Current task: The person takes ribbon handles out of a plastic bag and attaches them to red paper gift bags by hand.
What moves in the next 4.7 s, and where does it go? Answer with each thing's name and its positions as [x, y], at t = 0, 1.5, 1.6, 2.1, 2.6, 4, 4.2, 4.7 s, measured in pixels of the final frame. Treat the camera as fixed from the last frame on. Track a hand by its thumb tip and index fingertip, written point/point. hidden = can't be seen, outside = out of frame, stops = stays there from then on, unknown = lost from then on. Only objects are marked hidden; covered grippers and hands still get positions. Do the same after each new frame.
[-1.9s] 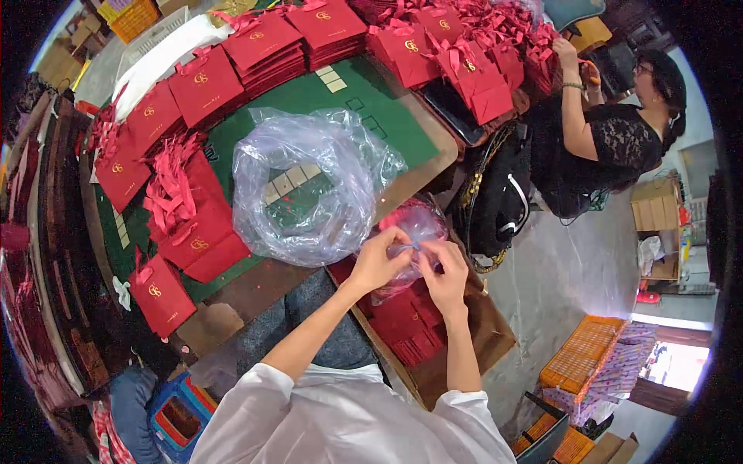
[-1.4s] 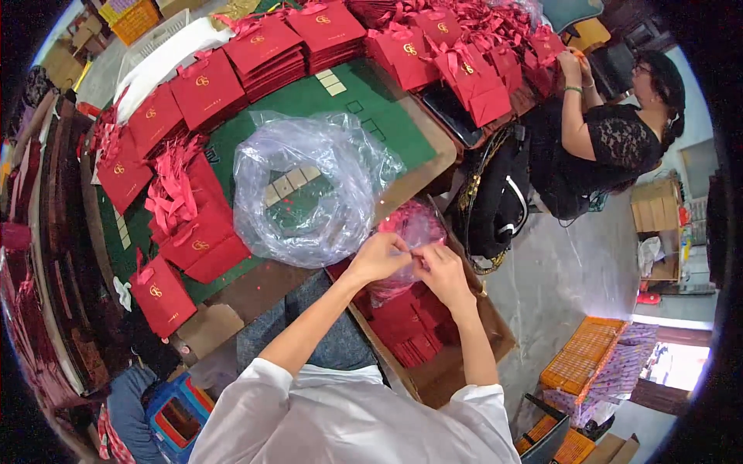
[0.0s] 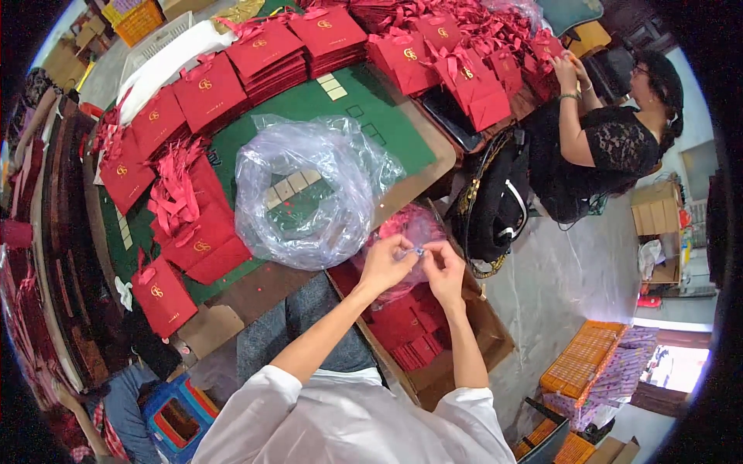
left hand: [416, 254]/[409, 251] [405, 261]/[396, 259] [400, 263]/[392, 261] [383, 265]/[385, 266] [393, 260]/[385, 254] [366, 232]/[381, 239] [353, 231]/[358, 256] [373, 267]/[371, 266]
right hand: [427, 255]/[428, 247] [430, 234]/[428, 226] [434, 225]/[433, 219] [442, 261]/[456, 250] [443, 254]/[436, 252] [461, 243]/[459, 241] [466, 253]/[475, 245] [425, 211]/[432, 198]

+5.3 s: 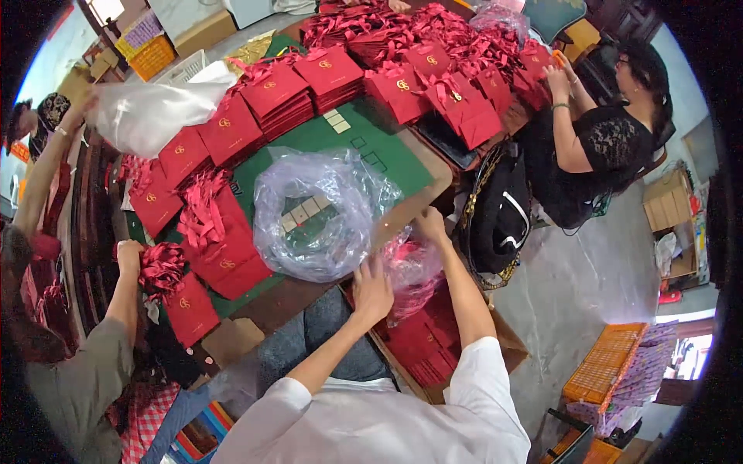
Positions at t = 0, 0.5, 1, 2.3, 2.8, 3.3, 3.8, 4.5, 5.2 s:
plastic bag of red ribbon handles: [410, 269] [409, 269] [408, 267] [421, 256] stops
empty clear plastic bag: [320, 212] [320, 212] [320, 212] [312, 197] [289, 250] [243, 352] [404, 212] [307, 267] [337, 283]
left hand: [389, 278]/[379, 255] [389, 260]/[381, 254] [391, 266]/[360, 252] [348, 322]/[348, 306] [311, 358]/[290, 328] [302, 355]/[298, 337] [343, 329]/[352, 316] [318, 291]/[330, 282] [319, 296]/[331, 285]
right hand: [412, 211]/[416, 212] [418, 274]/[428, 249] [430, 261]/[434, 246] [361, 213]/[359, 187] [367, 287]/[368, 269] [281, 377]/[269, 323] [428, 221]/[428, 197] [323, 257]/[317, 237] [353, 280]/[350, 263]

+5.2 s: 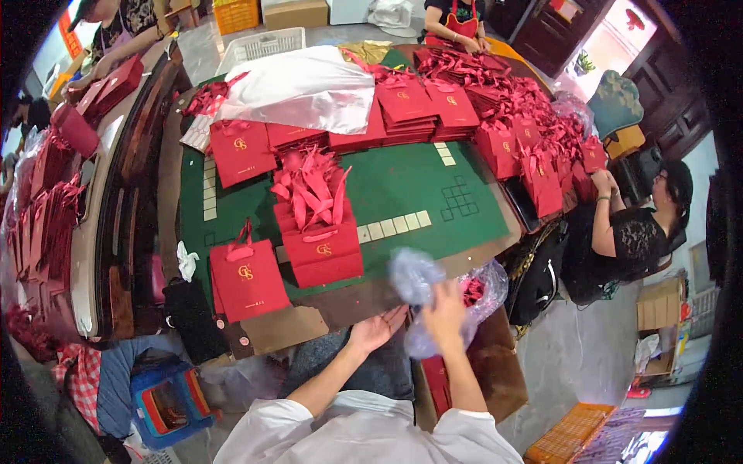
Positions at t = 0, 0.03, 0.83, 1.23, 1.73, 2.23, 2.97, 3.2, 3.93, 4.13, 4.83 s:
empty clear plastic bag: [427, 297] [433, 294] [441, 295] [377, 321] [381, 315] [366, 353] [362, 348] [354, 338] [297, 379] [293, 382] [287, 386]
left hand: [374, 305]/[392, 299] [374, 308]/[394, 301] [368, 312]/[387, 304] [354, 321]/[362, 312] [302, 336]/[321, 328] [297, 336]/[303, 327] [330, 338]/[343, 324] [296, 350]/[302, 330] [238, 410]/[236, 399] [247, 399]/[245, 390] [260, 389]/[252, 388]
right hand: [427, 299]/[432, 283] [434, 297]/[441, 282] [445, 305]/[443, 271] [387, 327]/[369, 319] [383, 324]/[372, 307] [376, 365]/[361, 345] [367, 361]/[353, 339] [355, 349]/[341, 327] [307, 382]/[296, 366] [300, 383]/[289, 368] [301, 386]/[282, 375]

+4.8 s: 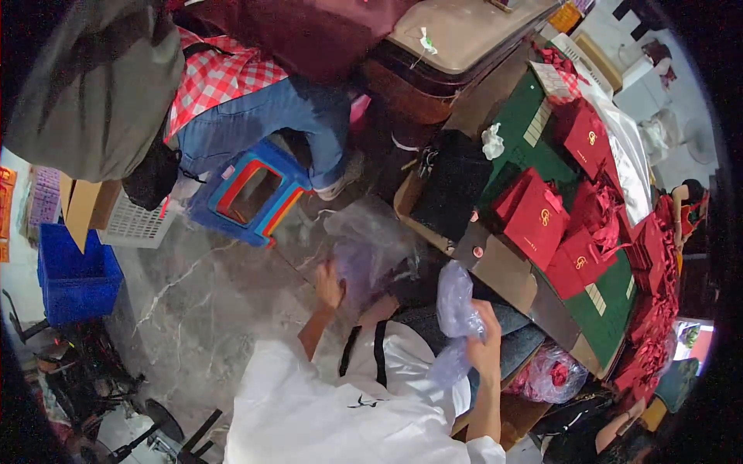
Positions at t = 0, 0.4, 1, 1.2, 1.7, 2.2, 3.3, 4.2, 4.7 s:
plastic bag of red ribbon handles: [550, 376] [550, 376] [550, 376] [550, 376] [550, 376] [550, 376] [550, 376] [537, 362] [531, 371]
empty clear plastic bag: [457, 320] [423, 266] [340, 300] [341, 306] [337, 293] [345, 288] [359, 277] hidden hidden
translucent plastic bag with red scraps: [362, 264] [357, 275] [330, 312] [342, 321] [351, 311] [347, 299] [348, 278] hidden hidden
left hand: [346, 273]/[338, 264] [330, 268]/[331, 262] [333, 292]/[340, 277] [358, 311]/[370, 297] [360, 317]/[368, 299] [337, 301]/[329, 276] [323, 286]/[321, 287] [521, 351]/[535, 345] [541, 364]/[540, 331]
right hand: [471, 332]/[468, 308] [403, 281]/[447, 262] [350, 330]/[343, 314] [348, 329]/[344, 313] [336, 337]/[336, 323] [323, 312]/[321, 303] [356, 280]/[356, 281] [537, 380]/[540, 389] [507, 407]/[509, 404]

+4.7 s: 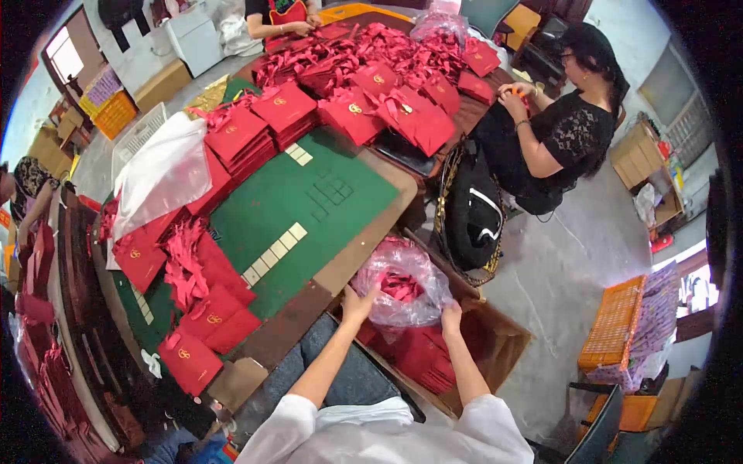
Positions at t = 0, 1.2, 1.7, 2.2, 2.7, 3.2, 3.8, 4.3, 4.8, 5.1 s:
plastic bag of red ribbon handles: [401, 288] [422, 321] [431, 317] [436, 316] [453, 327] [382, 239] [321, 231] [322, 231] [320, 212] [330, 207]
left hand: [386, 287]/[353, 277] [405, 346]/[389, 312] [413, 315]/[398, 308] [418, 338]/[429, 331] [437, 382]/[451, 366] [394, 295]/[407, 285] [355, 276]/[365, 258] [311, 283]/[341, 268] [294, 246]/[336, 240] [304, 237]/[345, 229]
right hand: [448, 303]/[448, 298] [462, 320]/[459, 315] [478, 297]/[472, 292] [473, 276]/[468, 279] [527, 309]/[518, 312] [395, 225]/[390, 207] [357, 273]/[353, 237] [362, 259]/[400, 233] [366, 245]/[396, 223] [375, 229]/[402, 210]

